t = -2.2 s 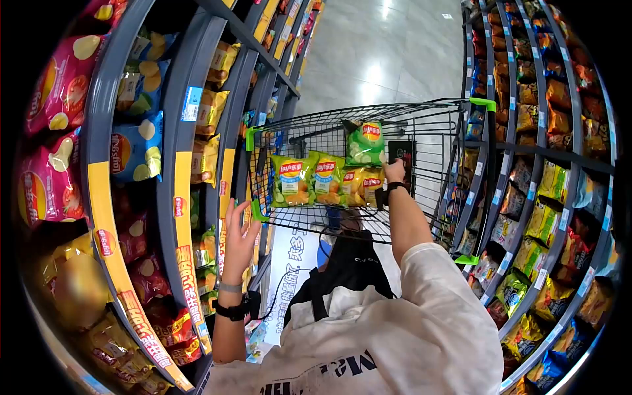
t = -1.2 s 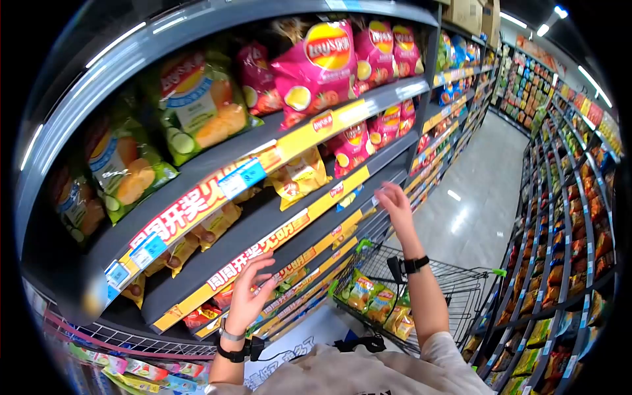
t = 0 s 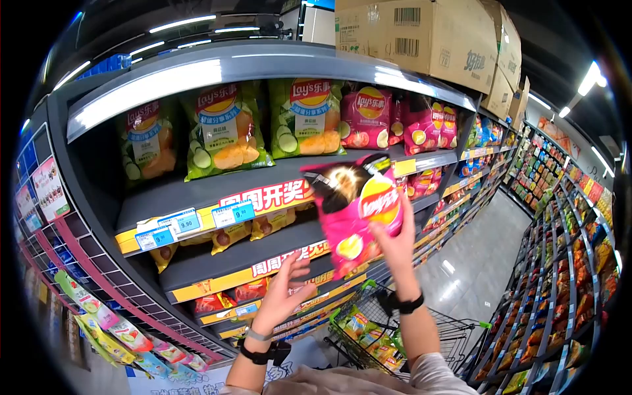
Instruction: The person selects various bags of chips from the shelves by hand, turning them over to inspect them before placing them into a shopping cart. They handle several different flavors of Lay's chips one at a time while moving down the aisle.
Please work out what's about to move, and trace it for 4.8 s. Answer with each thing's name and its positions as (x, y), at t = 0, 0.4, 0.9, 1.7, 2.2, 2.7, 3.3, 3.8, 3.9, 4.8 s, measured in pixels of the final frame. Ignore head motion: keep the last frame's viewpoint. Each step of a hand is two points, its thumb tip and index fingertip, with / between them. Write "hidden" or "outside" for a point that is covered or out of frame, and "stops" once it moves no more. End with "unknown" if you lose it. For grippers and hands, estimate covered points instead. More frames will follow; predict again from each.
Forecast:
pink Lay's tomato chip bag: (359, 212) (332, 253) (332, 265) (340, 281) (353, 294) (349, 296) (356, 301) (384, 326) (387, 322) (463, 260)
left hand: (312, 283)/(303, 255) (328, 290)/(309, 257) (323, 298)/(310, 269) (328, 301)/(323, 288) (340, 310)/(336, 299) (335, 313)/(331, 301) (339, 311)/(337, 304) (347, 308)/(347, 303) (347, 305)/(346, 301) (339, 313)/(339, 307)
right hand: (371, 220)/(398, 190) (353, 271)/(368, 236) (347, 284)/(351, 262) (354, 292)/(356, 282) (365, 304)/(368, 296) (360, 306)/(364, 297) (370, 306)/(372, 303) (392, 327)/(390, 328) (395, 322)/(393, 323) (468, 310)/(466, 308)

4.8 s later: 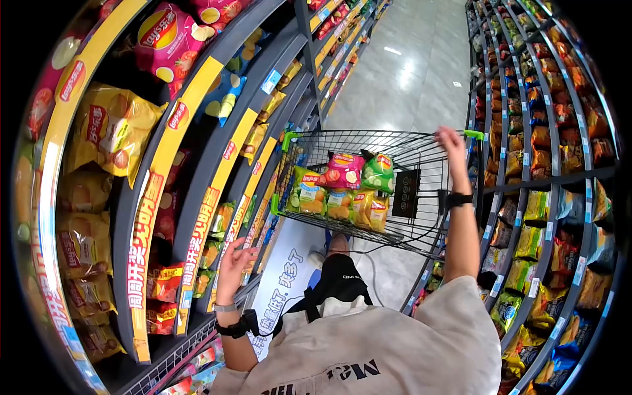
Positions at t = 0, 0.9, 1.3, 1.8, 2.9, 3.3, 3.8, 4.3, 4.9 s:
wire shopping cart with green corners: (373, 188) (381, 189) (396, 168) (409, 144) (415, 107) (410, 92) (406, 85) (406, 85) (416, 87)
pink Lay's tomato chip bag: hidden hidden hidden hidden hidden hidden outside (114, 28) (357, 97)
left hand: (247, 251)/(245, 237) (258, 277)/(255, 265) (270, 250)/(268, 238) (333, 182)/(330, 164) outside unknown
right hand: (442, 131)/(438, 126) (386, 244)/(393, 240) (409, 219)/(415, 219) (416, 193)/(421, 192) (413, 145)/(418, 147) (411, 126)/(412, 129) (414, 115)/(410, 116) (411, 113)/(406, 105) (404, 73)/(375, 77)

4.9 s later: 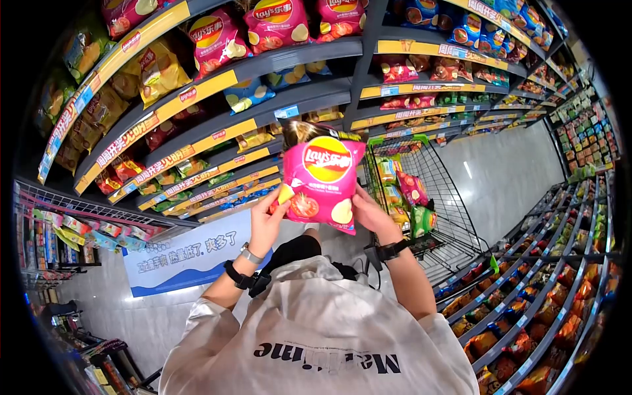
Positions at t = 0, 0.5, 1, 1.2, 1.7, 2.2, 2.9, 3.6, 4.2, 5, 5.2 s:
pink Lay's tomato chip bag: (322, 178) (306, 202) (310, 206) (313, 210) (336, 214) (323, 212) (329, 198) (331, 151) (393, 152) (413, 163) (412, 163)
left hand: (287, 200)/(283, 182) (294, 223)/(284, 194) (297, 217)/(282, 193) (300, 219)/(288, 197) (326, 237)/(318, 208) (314, 234)/(302, 207) (316, 224)/(300, 193) (320, 173)/(310, 148) (369, 163)/(372, 146) (355, 126)/(354, 119) (327, 125)/(324, 117)
right hand: (354, 192)/(343, 176) (320, 222)/(323, 191) (330, 221)/(337, 199) (330, 230)/(343, 201) (346, 238)/(360, 211) (334, 235)/(345, 207) (336, 225)/(347, 198) (340, 179)/(347, 163) (392, 176)/(401, 170) (420, 169)/(414, 181) (405, 167)/(404, 170)

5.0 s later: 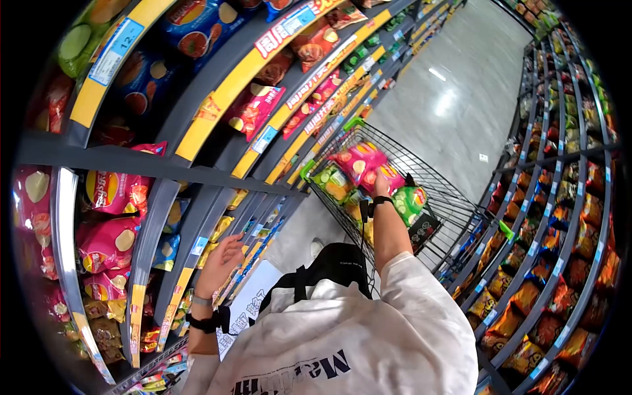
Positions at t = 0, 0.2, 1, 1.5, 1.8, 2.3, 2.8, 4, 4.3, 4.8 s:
pink Lay's tomato chip bag: hidden hidden hidden hidden hidden (34, 268) (167, 256) (308, 250) (290, 247) (236, 242)
left hand: (242, 253)/(241, 235) (221, 272)/(217, 256) (106, 321)/(103, 314) unknown
right hand: (372, 163)/(376, 173) (356, 168)/(358, 168) (140, 236)/(127, 192) unknown

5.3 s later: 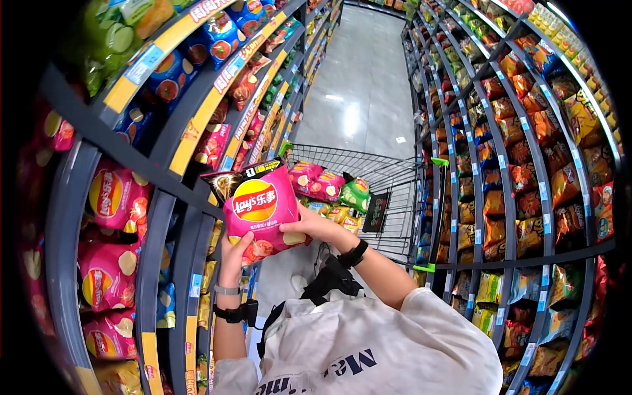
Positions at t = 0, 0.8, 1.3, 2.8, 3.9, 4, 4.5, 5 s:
wire shopping cart with green corners: (355, 202) (355, 202) (355, 202) (365, 147) (361, 115) (370, 108) stops
pink Lay's tomato chip bag: (259, 209) (354, 200) (366, 121) stops
left hand: (251, 229)/(244, 217) (281, 212)/(275, 200) (267, 232)/(265, 223) (290, 171)/(288, 169) (276, 126)/(272, 122) (263, 110)/(260, 104) (130, 36)/(120, 25) (163, 20)/(129, 26)
right hand: (279, 225)/(277, 195) (372, 194)/(386, 196) (350, 215)/(352, 212) (360, 175)/(364, 171) (354, 137)/(355, 132) (341, 117)/(340, 115) outside (128, 32)/(124, 32)

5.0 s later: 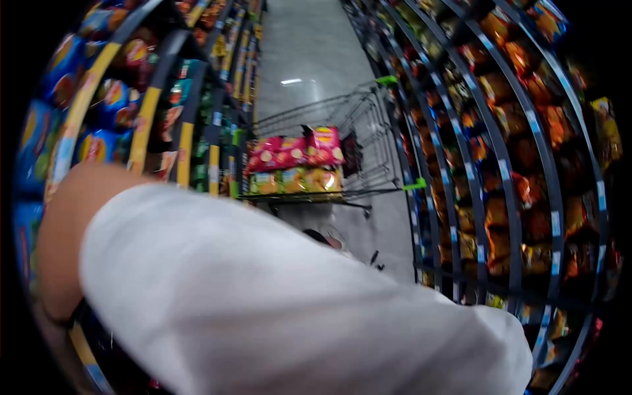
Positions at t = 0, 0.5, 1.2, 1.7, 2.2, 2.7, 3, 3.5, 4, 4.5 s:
green Lay's cucumber chip bag: hidden hidden (147, 207) (198, 157) (202, 169) (199, 172) (193, 181) (188, 193) (215, 176) (323, 155)

